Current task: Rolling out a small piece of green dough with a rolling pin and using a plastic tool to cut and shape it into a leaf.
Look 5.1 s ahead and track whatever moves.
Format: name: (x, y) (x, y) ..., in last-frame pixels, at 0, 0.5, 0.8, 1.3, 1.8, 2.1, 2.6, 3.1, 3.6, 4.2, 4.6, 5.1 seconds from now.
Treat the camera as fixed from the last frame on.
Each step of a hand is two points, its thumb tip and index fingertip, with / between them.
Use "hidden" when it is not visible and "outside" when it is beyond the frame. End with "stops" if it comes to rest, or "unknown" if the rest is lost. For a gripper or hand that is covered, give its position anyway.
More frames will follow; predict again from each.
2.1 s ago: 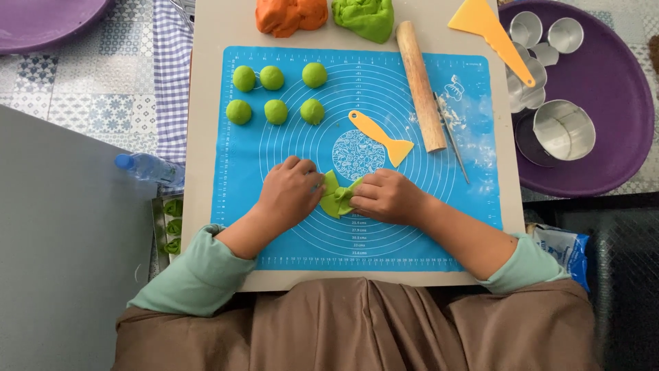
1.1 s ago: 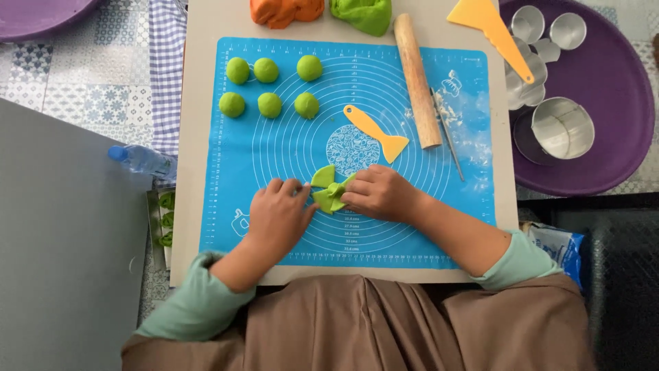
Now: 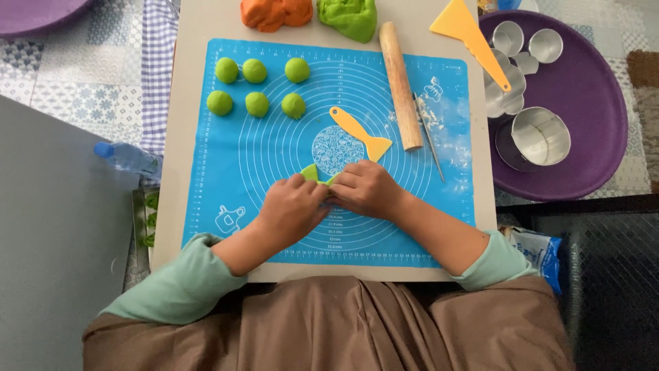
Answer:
thin metal rod: (429, 137) (429, 137) (429, 137) (429, 137) (429, 137) (429, 137) (429, 137) (451, 117) (462, 124) (372, 205) (368, 199) (374, 199)
left hand: (326, 200)/(319, 195) (322, 201)/(322, 200) (322, 204)/(321, 203) (319, 201)/(317, 207) (324, 205)/(322, 207) (311, 184)/(309, 182) (307, 180)/(311, 176) (304, 176)/(308, 174) (308, 178)/(310, 176) (337, 251)/(339, 220) (375, 253)/(359, 201) (368, 244)/(353, 200)
right hand: (324, 196)/(332, 189) (338, 172)/(341, 159) (334, 178)/(337, 175) (332, 174)/(336, 169) (334, 192)/(338, 185) (341, 188)/(349, 185) (433, 155)/(441, 159) (461, 139)/(472, 141) (473, 143)/(480, 152) (399, 208)/(398, 206) (394, 203)/(392, 196) (357, 220)/(354, 187)

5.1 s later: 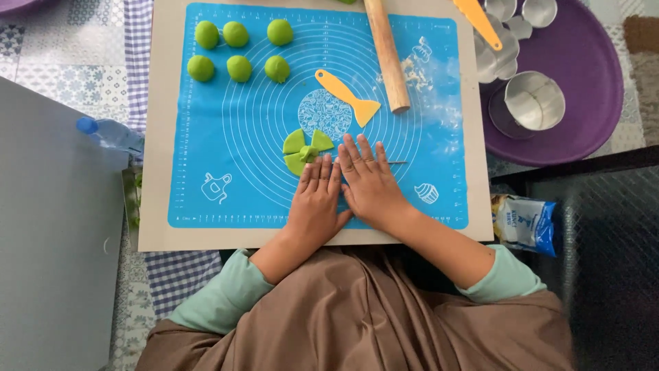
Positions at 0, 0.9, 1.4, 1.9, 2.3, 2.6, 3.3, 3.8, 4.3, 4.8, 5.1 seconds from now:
thin metal rod: (360, 161) (356, 171) (355, 178) (354, 181) (357, 186) (357, 193) (358, 189) (360, 182) (353, 157) (354, 151) (356, 152)
left hand: (356, 208)/(339, 162) (346, 215)/(335, 170) (349, 225)/(334, 191) (328, 209)/(304, 169) (330, 220)/(311, 182) (330, 230)/(312, 194) (337, 231)/(313, 190) (328, 226)/(304, 186) (338, 209)/(305, 163) (345, 208)/(312, 159) (346, 209)/(312, 161)
right hand: (343, 183)/(339, 147) (339, 196)/(333, 164) (343, 204)/(335, 176) (327, 199)/(320, 168) (328, 207)/(319, 179) (330, 216)/(320, 192) (347, 190)/(353, 184) (353, 180)/(362, 170) (346, 151)/(355, 150) (339, 151)/(347, 148) (326, 182)/(316, 147)

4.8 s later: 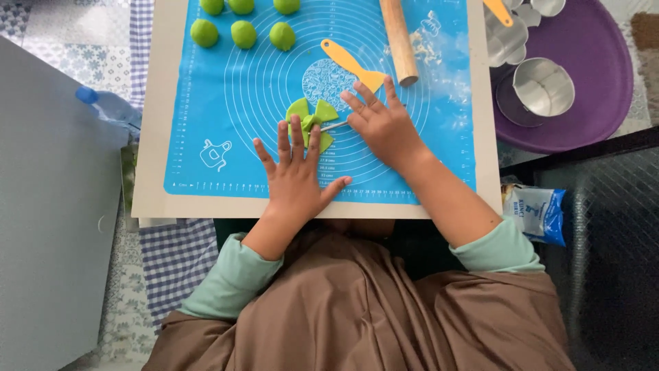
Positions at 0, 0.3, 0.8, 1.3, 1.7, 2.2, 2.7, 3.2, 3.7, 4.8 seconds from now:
thin metal rod: (360, 120) (363, 118) (359, 119) (358, 120) (353, 116) (357, 125) (358, 129) (370, 137) (378, 147) (353, 144)
left hand: (350, 179)/(316, 125) (350, 181)/(316, 128) (346, 187)/(316, 135) (345, 186)/(311, 136) (342, 188)/(309, 138) (342, 188)/(309, 139) (340, 191)/(309, 140) (342, 193)/(309, 140) (335, 191)/(303, 151) (329, 197)/(300, 144)
right hand: (345, 121)/(353, 118) (331, 153)/(321, 115) (333, 162)/(325, 125) (330, 158)/(321, 121) (328, 163)/(319, 128) (339, 172)/(327, 140) (329, 176)/(317, 144) (348, 175)/(335, 151) (356, 149)/(362, 141) (323, 177)/(318, 145)

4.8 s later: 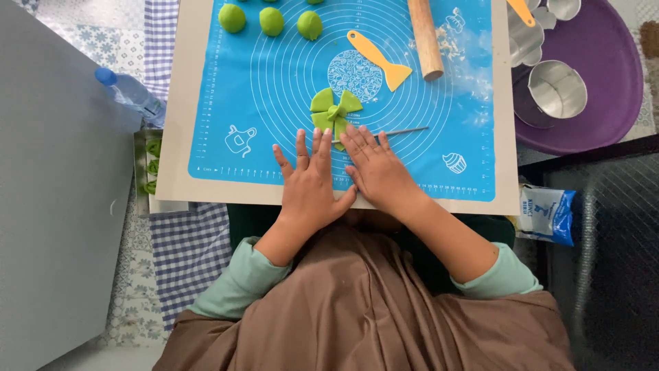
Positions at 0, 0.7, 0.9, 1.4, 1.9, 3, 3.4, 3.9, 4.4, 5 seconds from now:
thin metal rod: (378, 135) (383, 134) (384, 141) (390, 161) (381, 152) (376, 131) (375, 127) (378, 134) (381, 142) (415, 140)
left hand: (352, 187)/(327, 132) (354, 192)/(333, 139) (352, 196)/(335, 144) (358, 205)/(340, 159) (345, 187)/(352, 176) (330, 147)/(326, 152) (325, 139)/(327, 141) (340, 168)/(338, 154) (351, 184)/(341, 169) (335, 141)/(336, 139)
right hand: (345, 167)/(340, 135) (340, 172)/(335, 138) (343, 179)/(338, 147) (371, 163)/(373, 147) (366, 158)/(372, 153) (356, 135)/(365, 130) (356, 151)/(365, 109) (360, 178)/(368, 133) (370, 178)/(375, 141) (427, 139)/(427, 138)

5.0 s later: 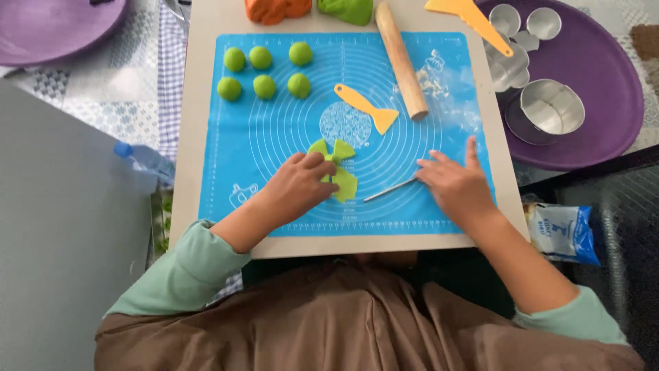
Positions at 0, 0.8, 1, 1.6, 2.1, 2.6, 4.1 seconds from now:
thin metal rod: (406, 182) (418, 176) stops
left hand: (329, 191)/(329, 190) (338, 188)/(334, 188) (336, 184)/(331, 184) (334, 183)/(333, 184) (336, 188)/(333, 185) (339, 185)/(336, 181) (331, 176)/(326, 170)
right hand: (420, 178)/(420, 177) (341, 161)/(340, 157) (344, 158)/(343, 154) (346, 159)/(342, 155) (345, 159)/(341, 154) (344, 163)/(341, 157) (337, 172)/(344, 162)

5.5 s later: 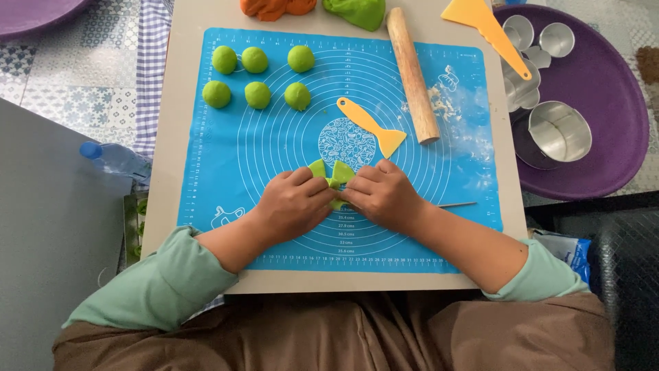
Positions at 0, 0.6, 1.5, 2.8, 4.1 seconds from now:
left hand: (333, 200)/(331, 196) (336, 201)/(332, 191) (321, 197)/(311, 195) (315, 192)/(314, 187) (321, 193)/(319, 179)

